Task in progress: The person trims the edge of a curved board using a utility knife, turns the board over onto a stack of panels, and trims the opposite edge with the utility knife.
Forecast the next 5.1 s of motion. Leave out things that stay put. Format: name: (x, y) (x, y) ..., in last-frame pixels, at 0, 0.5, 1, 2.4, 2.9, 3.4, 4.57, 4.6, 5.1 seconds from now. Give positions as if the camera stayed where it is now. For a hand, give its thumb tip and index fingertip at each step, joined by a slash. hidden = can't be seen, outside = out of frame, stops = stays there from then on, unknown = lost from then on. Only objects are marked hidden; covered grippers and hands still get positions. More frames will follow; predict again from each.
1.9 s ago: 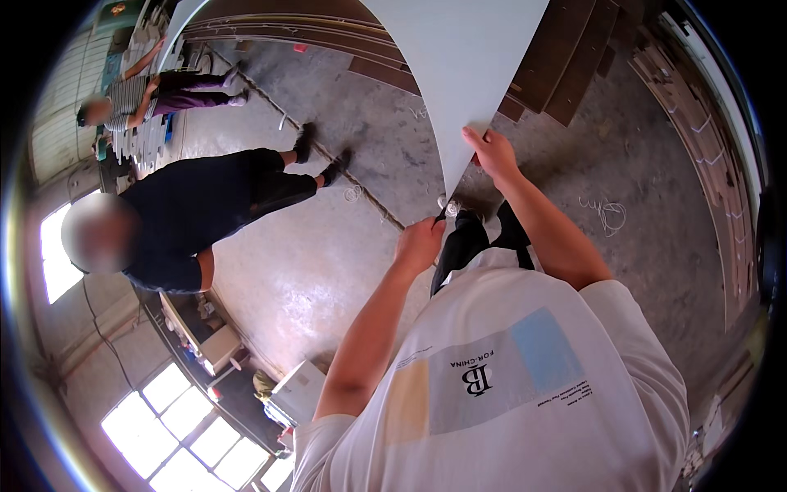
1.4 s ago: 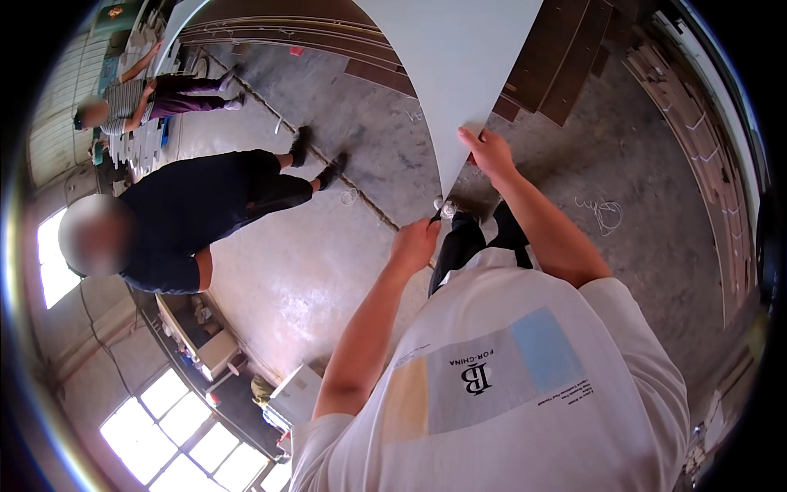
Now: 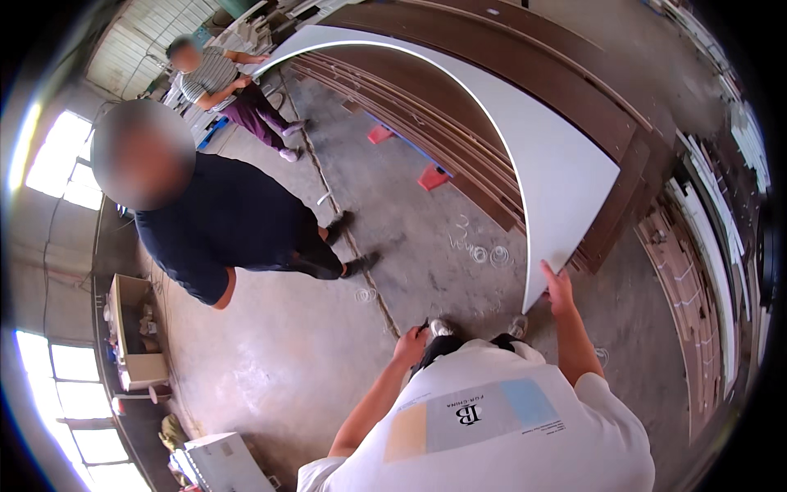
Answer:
white arch-shaped board: (412, 46) (403, 52) (396, 51) (395, 90) hidden hidden hidden hidden hidden
black utility knife: (422, 328) (393, 307) (371, 264) (412, 159) (356, 85) (357, 72) (378, 113) stops
left hand: (427, 329)/(426, 336) (398, 309)/(394, 313) (381, 264)/(379, 268) (421, 163)/(417, 173) (358, 86)/(359, 86) (358, 71)/(360, 66) (384, 103)/(388, 100) stops
right hand: (543, 263)/(543, 266) (534, 264)/(542, 262) (570, 251)/(568, 258) (488, 357)/(486, 355) unknown

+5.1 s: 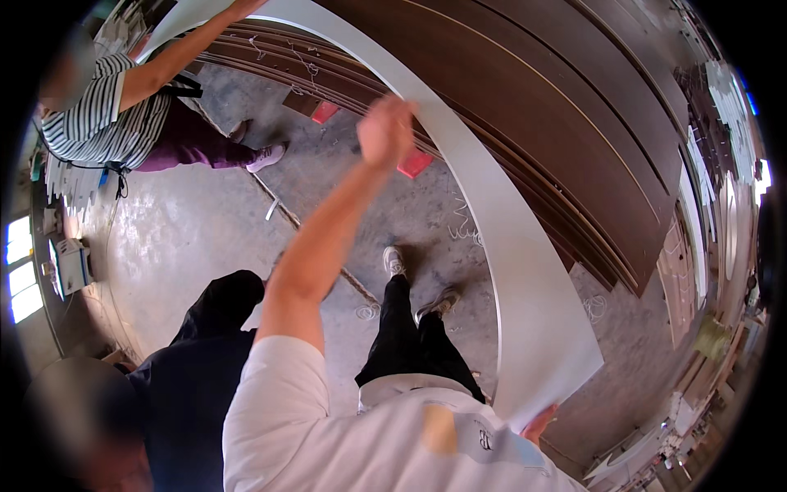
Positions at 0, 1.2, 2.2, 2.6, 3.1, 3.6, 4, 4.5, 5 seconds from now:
white arch-shaped board: hidden (389, 56) (471, 113) (517, 184) (544, 281) (553, 313) (555, 340) (553, 348) (552, 335)
black utility knife: (389, 125) (406, 138) (447, 148) (488, 346) (476, 263) (471, 381) (492, 339) (459, 448) (483, 314)
left hand: (403, 112)/(412, 106) (416, 129)/(417, 116) (454, 145)/(460, 134) (511, 354)/(520, 353) (502, 252)/(513, 244) (492, 375)/(499, 372) (516, 336)/(529, 332) (460, 454)/(473, 453) (510, 305)/(514, 296)

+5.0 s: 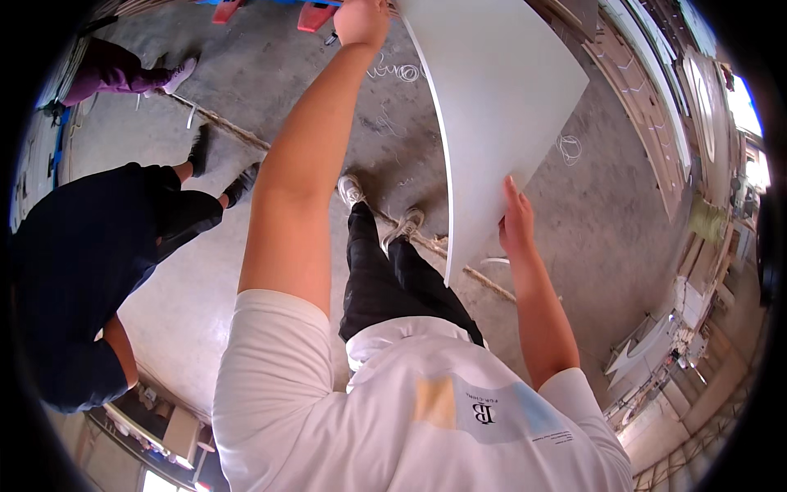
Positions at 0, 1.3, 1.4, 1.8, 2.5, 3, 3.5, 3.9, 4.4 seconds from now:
white arch-shaped board: (486, 61) (501, 103) (505, 106) (496, 86) hidden hidden hidden hidden hidden
black utility knife: (357, 21) (397, 97) (416, 164) (415, 285) (356, 290) (354, 216) (394, 128) (369, 75) (236, 43)
left hand: outside (431, 89)/(440, 84) (449, 162)/(464, 161) (421, 304)/(425, 289) (353, 249)/(352, 257) (363, 179)/(359, 189) (407, 112)/(405, 120) (390, 67)/(390, 78) (249, 28)/(248, 35)
right hand: (511, 177)/(499, 181) (509, 169)/(499, 180) (510, 167)/(502, 181) (507, 164)/(497, 175) (514, 163)/(501, 156) (573, 107)/(570, 116) (581, 33)/(581, 49) (596, 35)/(604, 50) outside

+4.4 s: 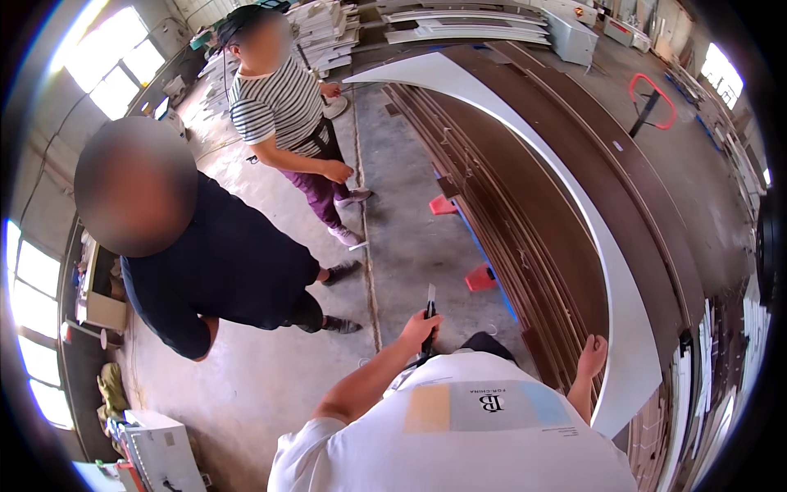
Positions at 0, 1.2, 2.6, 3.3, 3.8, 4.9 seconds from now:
white arch-shaped board: (541, 150) (510, 136) (476, 137) (483, 138) stops
black utility knife: (429, 317) (392, 136) (344, 125) (322, 131) (296, 140) (294, 139)
left hand: (442, 317)/(438, 320) (401, 130)/(400, 134) (351, 117)/(350, 121) (321, 125)/(322, 130) (294, 128)/(296, 135) (296, 129)/(296, 137)
right hand: (592, 336)/(598, 337) (526, 153)/(538, 148) (469, 147)/(482, 124) (477, 150)/(491, 128) stops

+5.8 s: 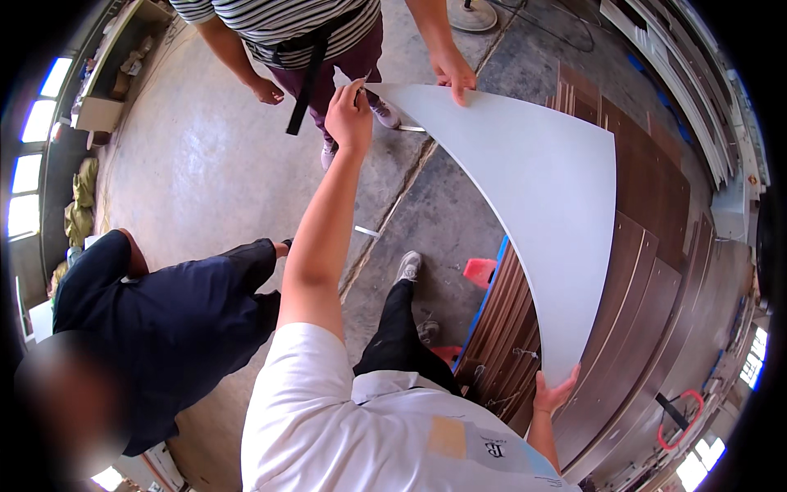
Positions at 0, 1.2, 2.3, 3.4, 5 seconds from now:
white arch-shaped board: (559, 369) (558, 369) (556, 367) (536, 410) (523, 424)
black utility knife: (355, 98) (488, 234) (421, 136) (521, 315) (495, 329)
left hand: (362, 91)/(363, 82) (493, 235)/(511, 224) (427, 136)/(431, 126) (528, 314)/(542, 310) (506, 327)/(512, 321)
right hand: (539, 372)/(578, 366) (540, 369)/(579, 363) (540, 366)/(578, 359) (519, 438)/(538, 438) (511, 439)/(531, 437)

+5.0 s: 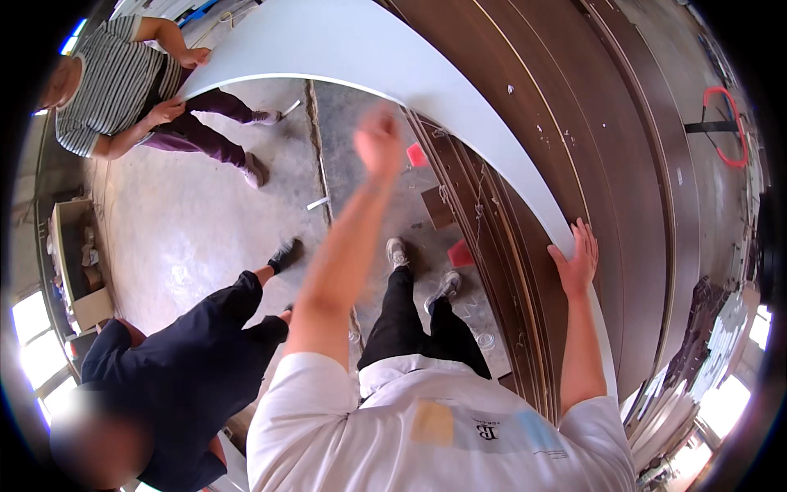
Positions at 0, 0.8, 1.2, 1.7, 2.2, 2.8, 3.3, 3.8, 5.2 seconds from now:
white arch-shaped board: (550, 215) (550, 225) (548, 229) (559, 258) (561, 268) (551, 279) (553, 283) (556, 294) (555, 274)
black utility knife: (381, 129) (344, 127) (383, 123) (388, 138) (493, 221) (397, 126) (505, 282) (490, 240) (494, 349)
left hand: (387, 119)/(387, 110) (350, 113)/(346, 105) (390, 112)/(393, 97) (396, 126)/(394, 114) (512, 213)/(527, 205) (405, 124)/(405, 110) (532, 280)/(541, 278) (507, 229)/(518, 222) (502, 337)/(502, 331)
right hand: (554, 243)/(574, 222) (548, 243)/(567, 222) (541, 242)/(560, 222) (558, 283)/(579, 259) (565, 303)/(587, 285) (553, 315)/(576, 298) (553, 316)/(577, 301) (552, 314)/(576, 298) (552, 438)/(569, 427)

